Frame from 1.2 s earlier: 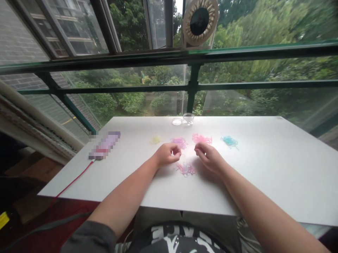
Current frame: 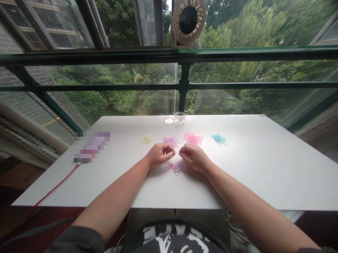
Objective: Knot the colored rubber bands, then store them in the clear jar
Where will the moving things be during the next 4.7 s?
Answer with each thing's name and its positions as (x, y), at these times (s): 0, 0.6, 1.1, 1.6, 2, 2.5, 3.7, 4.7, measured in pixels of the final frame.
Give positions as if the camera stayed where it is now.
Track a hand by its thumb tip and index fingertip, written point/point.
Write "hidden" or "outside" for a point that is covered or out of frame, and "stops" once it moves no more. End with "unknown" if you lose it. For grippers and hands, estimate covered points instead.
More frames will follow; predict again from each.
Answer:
yellow rubber band: (175, 153) (164, 142) (149, 137) hidden hidden hidden hidden hidden
pink rubber band: (179, 153) (198, 143) (200, 141) hidden hidden hidden hidden hidden
left hand: (174, 154)/(174, 155) (163, 142)/(163, 144) (145, 132)/(149, 135) (128, 126)/(135, 131) (131, 127)/(137, 132) (170, 165)/(171, 161) (174, 162)/(174, 158) (176, 169)/(178, 158)
right hand: (182, 155)/(181, 156) (200, 143)/(199, 145) (202, 142)/(201, 141) (200, 144)/(199, 146) (202, 139)/(202, 141) (194, 146)/(194, 148) (198, 144)/(196, 147) (191, 167)/(186, 165)

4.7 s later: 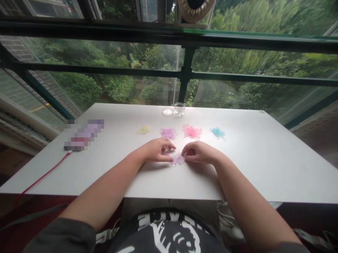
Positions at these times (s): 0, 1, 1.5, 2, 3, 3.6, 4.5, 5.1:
left hand: (173, 161)/(175, 151) (166, 154)/(171, 154) (169, 155)/(169, 154) (164, 158)/(169, 158) (168, 161)/(168, 162) (167, 166)/(168, 164) (169, 160)/(168, 158) (174, 153)/(176, 153)
right hand: (188, 159)/(183, 158) (186, 154)/(183, 153) (177, 168)/(176, 167) (180, 165)/(176, 166) (179, 147)/(180, 149) (182, 150)/(180, 152) (181, 155)/(179, 155) (183, 154)/(180, 154)

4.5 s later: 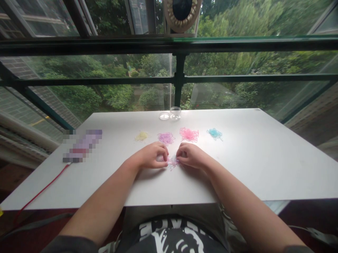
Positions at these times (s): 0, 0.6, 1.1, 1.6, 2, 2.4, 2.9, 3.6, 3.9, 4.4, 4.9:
blue rubber band: hidden hidden hidden (176, 154) (175, 154) (174, 152) (183, 144) (218, 132) hidden hidden hidden
left hand: (167, 165)/(166, 163) (173, 157)/(175, 156) (172, 158)/(174, 158) (173, 157)/(172, 157) (174, 155)/(173, 156) (174, 154)/(172, 155) (171, 149)/(171, 155) (167, 152)/(168, 153) (166, 154)/(169, 153) (164, 155)/(169, 154) (165, 158)/(168, 157)
right hand: (180, 159)/(178, 159) (182, 157)/(179, 158) (183, 157)/(179, 157) (181, 153)/(180, 154) (177, 153)/(175, 155) (176, 154)/(174, 155) (187, 145)/(185, 146) (218, 132)/(217, 133) (223, 132)/(219, 128) (181, 155)/(180, 155) (183, 157)/(182, 160)

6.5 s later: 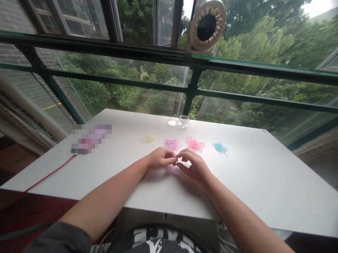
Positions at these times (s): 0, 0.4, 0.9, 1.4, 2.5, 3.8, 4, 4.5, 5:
left hand: (178, 161)/(176, 164) (179, 159)/(176, 162) (176, 157)/(174, 160) (177, 159)/(175, 162) (177, 160)/(177, 156) (172, 157)/(173, 158) (171, 154)/(171, 155) (175, 159)/(175, 161) (175, 160)/(175, 161)
right hand: (180, 164)/(178, 160) (181, 160)/(178, 161) (184, 159)/(183, 161) (180, 160)/(180, 162) (182, 159)/(182, 161) (186, 162)/(186, 163) (188, 158)/(189, 159) (180, 161)/(181, 162) (180, 161)/(179, 162)

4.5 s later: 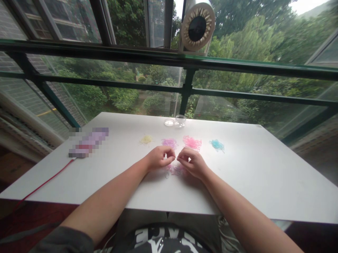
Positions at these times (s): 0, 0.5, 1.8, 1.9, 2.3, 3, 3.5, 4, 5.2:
blue rubber band: (176, 158) (176, 158) (177, 159) (178, 159) (178, 160) (218, 142) (218, 142) hidden hidden
left hand: (173, 159)/(174, 160) (173, 159)/(174, 160) (174, 160)/(174, 161) (174, 160)/(174, 161) (173, 161)/(175, 162) (167, 156)/(168, 157) (168, 154)/(166, 156) (168, 154)/(166, 155) (166, 180)/(166, 173)
right hand: (179, 160)/(179, 161) (178, 160)/(177, 161) (183, 164)/(182, 165) (184, 162)/(183, 163) (187, 163)/(186, 163) (219, 144)/(218, 144) (221, 144)/(218, 144) (227, 148)/(219, 143) (185, 158)/(184, 160)

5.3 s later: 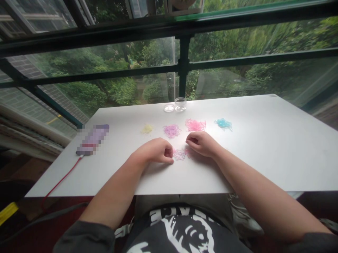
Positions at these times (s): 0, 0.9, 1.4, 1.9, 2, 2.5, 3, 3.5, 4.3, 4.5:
pink rubber band: hidden hidden (178, 146) (179, 143) (179, 143) stops
left hand: (171, 163)/(171, 160) (176, 156)/(176, 157) (178, 144)/(177, 145) (180, 144)/(180, 144) (180, 143)/(181, 144) (180, 141)/(181, 141) (179, 142)/(179, 143) (175, 138)/(175, 141) (177, 141)/(178, 143) (177, 142)/(178, 142)
right hand: (189, 142)/(188, 144) (188, 142)/(189, 145) (181, 148)/(182, 148) (181, 147)/(180, 140) (181, 145)/(179, 142) (181, 144)/(180, 143) (182, 143)/(180, 145) (186, 138)/(186, 141) (184, 141)/(183, 143) (184, 141)/(184, 143)

